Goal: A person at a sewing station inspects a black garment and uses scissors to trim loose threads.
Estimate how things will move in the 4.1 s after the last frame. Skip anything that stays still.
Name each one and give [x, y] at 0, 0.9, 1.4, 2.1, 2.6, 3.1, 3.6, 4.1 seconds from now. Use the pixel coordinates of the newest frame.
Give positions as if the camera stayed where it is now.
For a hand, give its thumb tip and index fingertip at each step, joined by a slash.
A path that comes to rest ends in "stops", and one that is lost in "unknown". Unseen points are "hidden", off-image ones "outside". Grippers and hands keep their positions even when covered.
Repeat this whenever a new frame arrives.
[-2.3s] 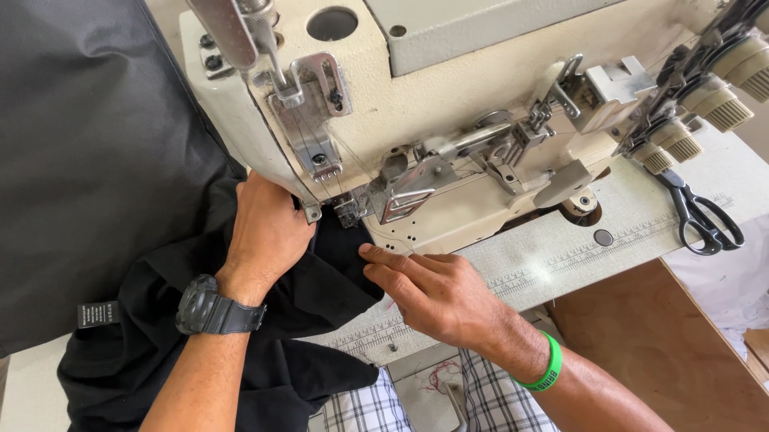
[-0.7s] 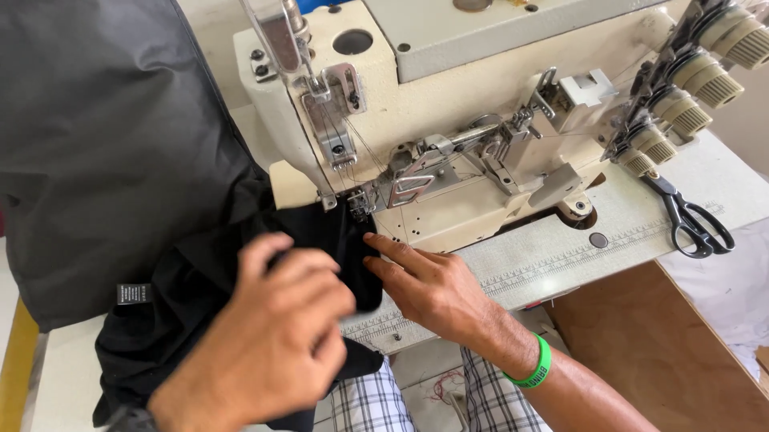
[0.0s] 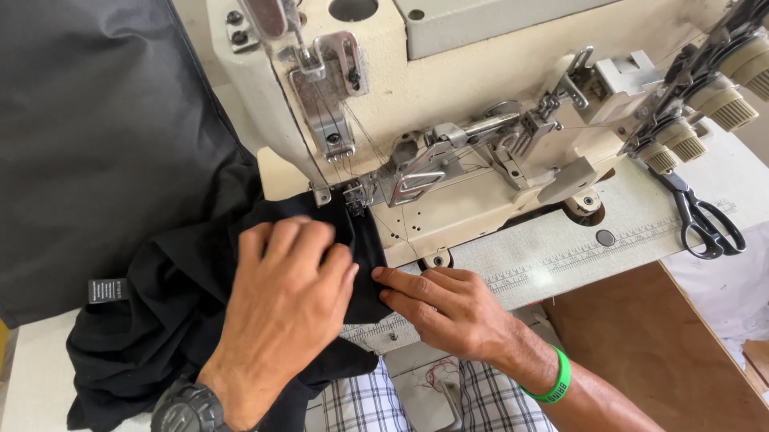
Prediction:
black garment: [204, 306] [200, 304] [198, 302] [195, 299] [198, 291] stops
left hand: [356, 265]/[336, 266] [350, 264]/[342, 236] [348, 263]/[342, 232] [345, 254]/[340, 222] [343, 242]/[337, 212] [377, 292]/[333, 282] [359, 265]/[347, 240] [364, 268]/[347, 236]
right hand: [405, 291]/[391, 294] [415, 276]/[391, 287] [424, 275]/[391, 285] [412, 267]/[386, 279] [393, 267]/[383, 273] [402, 264]/[377, 269] [389, 286]/[383, 284] [401, 274]/[385, 280]

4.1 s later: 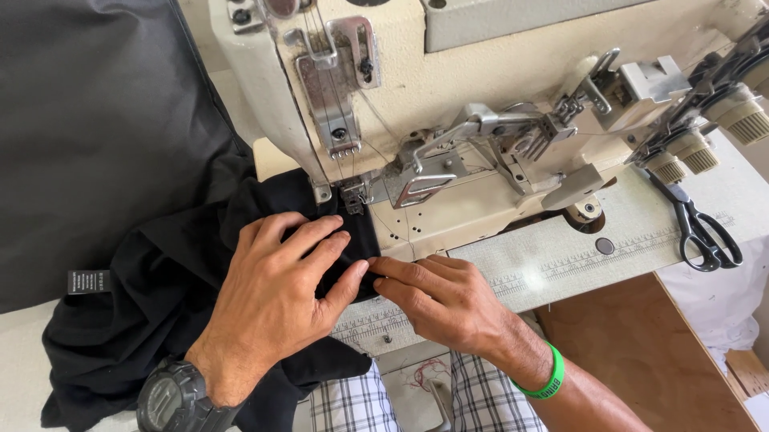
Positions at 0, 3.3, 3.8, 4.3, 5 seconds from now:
black garment: [192, 288] [190, 312] [179, 313] [177, 315] [157, 322]
left hand: [362, 270]/[345, 235] [300, 199]/[302, 178] [281, 227]/[276, 227] [246, 155]/[245, 154] [231, 204]/[237, 212]

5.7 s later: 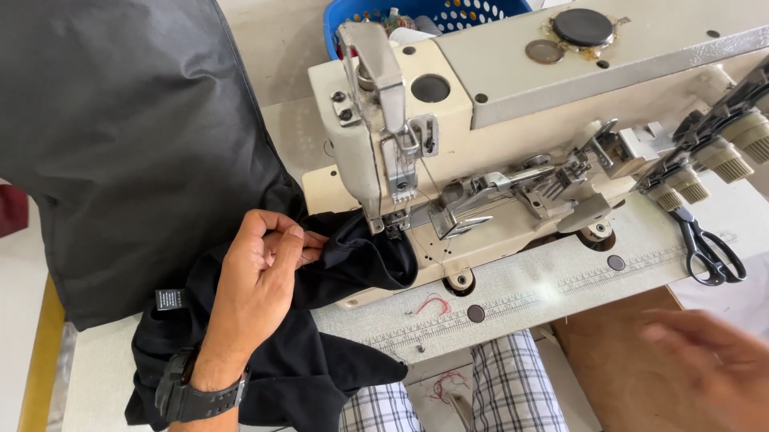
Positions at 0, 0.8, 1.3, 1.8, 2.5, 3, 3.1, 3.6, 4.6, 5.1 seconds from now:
black garment: [264, 324] [264, 333] [265, 330] [261, 329] [268, 325] [264, 323] [261, 322] [176, 362] [251, 322] [254, 321]
left hand: [298, 229]/[301, 234] [321, 238]/[317, 242] [325, 228]/[327, 214] [322, 233]/[331, 215] [323, 235]/[325, 217] [303, 238]/[314, 215] [332, 248]/[336, 235] [199, 324]/[196, 322] [359, 229]/[361, 230] [378, 259]/[364, 252]
right hand: [645, 333]/[638, 324] [357, 281]/[353, 269] [338, 301]/[336, 290] [340, 305]/[331, 297] [376, 299]/[391, 304] [377, 282]/[392, 255] [379, 284]/[394, 264] [473, 338]/[472, 326] unknown

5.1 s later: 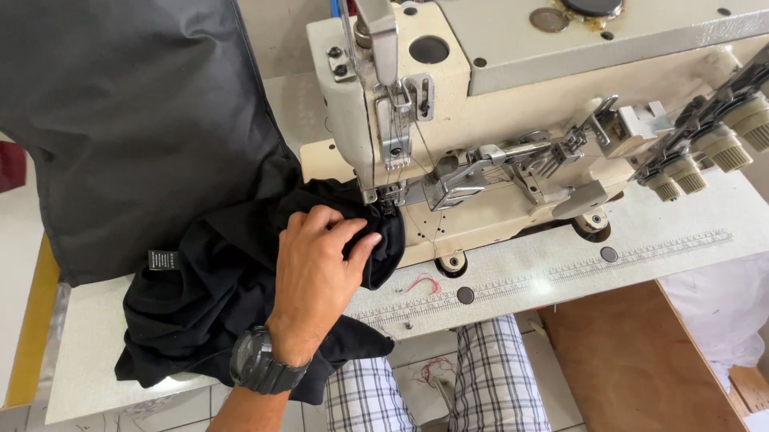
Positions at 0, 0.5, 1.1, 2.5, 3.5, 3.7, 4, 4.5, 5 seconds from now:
black garment: [246, 288] [238, 287] [241, 287] [233, 279] stops
black-handled scissors: hidden hidden [530, 332] [474, 291] [420, 277] [425, 274] [446, 295] [450, 306] [412, 314]
left hand: [373, 235]/[359, 227] [337, 335]/[321, 330] [343, 242]/[342, 240] [325, 374]/[349, 333] [319, 260]/[327, 262] [342, 284]/[342, 295] [355, 292]/[333, 298] [327, 291]/[332, 291] [344, 300]/[343, 306]

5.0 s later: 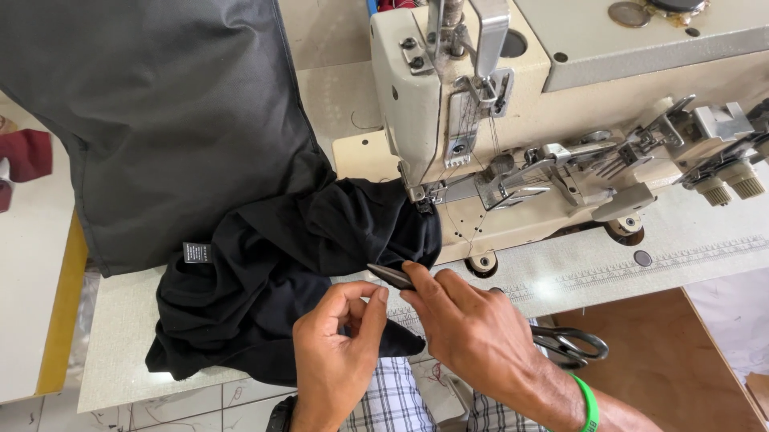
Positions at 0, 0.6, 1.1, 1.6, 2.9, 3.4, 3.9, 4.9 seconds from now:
black garment: [274, 278] [282, 277] [288, 278] [291, 277] [289, 273] [291, 276] [292, 275] [315, 266]
black-handled scissors: [481, 314] [495, 306] [460, 315] [480, 316] [465, 281] [523, 319] [549, 328] [576, 271]
left hand: [387, 297]/[386, 303] [365, 216]/[374, 196] [374, 235]/[373, 187] [381, 238]/[373, 198] [371, 246]/[372, 201] [344, 220]/[341, 179] [337, 203]/[330, 170] [404, 217]/[415, 210]
right hand: [410, 298]/[410, 262] [420, 302]/[435, 258] [391, 314]/[387, 290] [426, 299]/[429, 297] [417, 242]/[407, 258] [450, 308]/[451, 278] [478, 322]/[475, 314] [563, 281]/[496, 257]

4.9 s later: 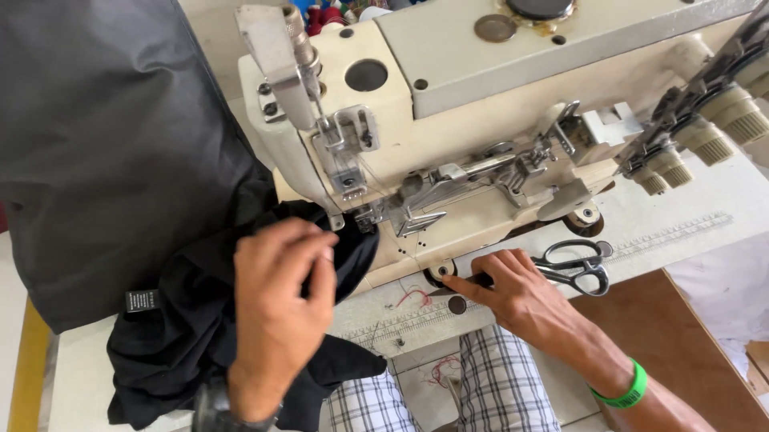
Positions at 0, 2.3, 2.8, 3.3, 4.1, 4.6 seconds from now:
left hand: [324, 248]/[333, 240] [352, 228]/[340, 181] [332, 209]/[335, 191] [335, 195]/[337, 188] [339, 206]/[338, 214] [288, 199]/[287, 195]

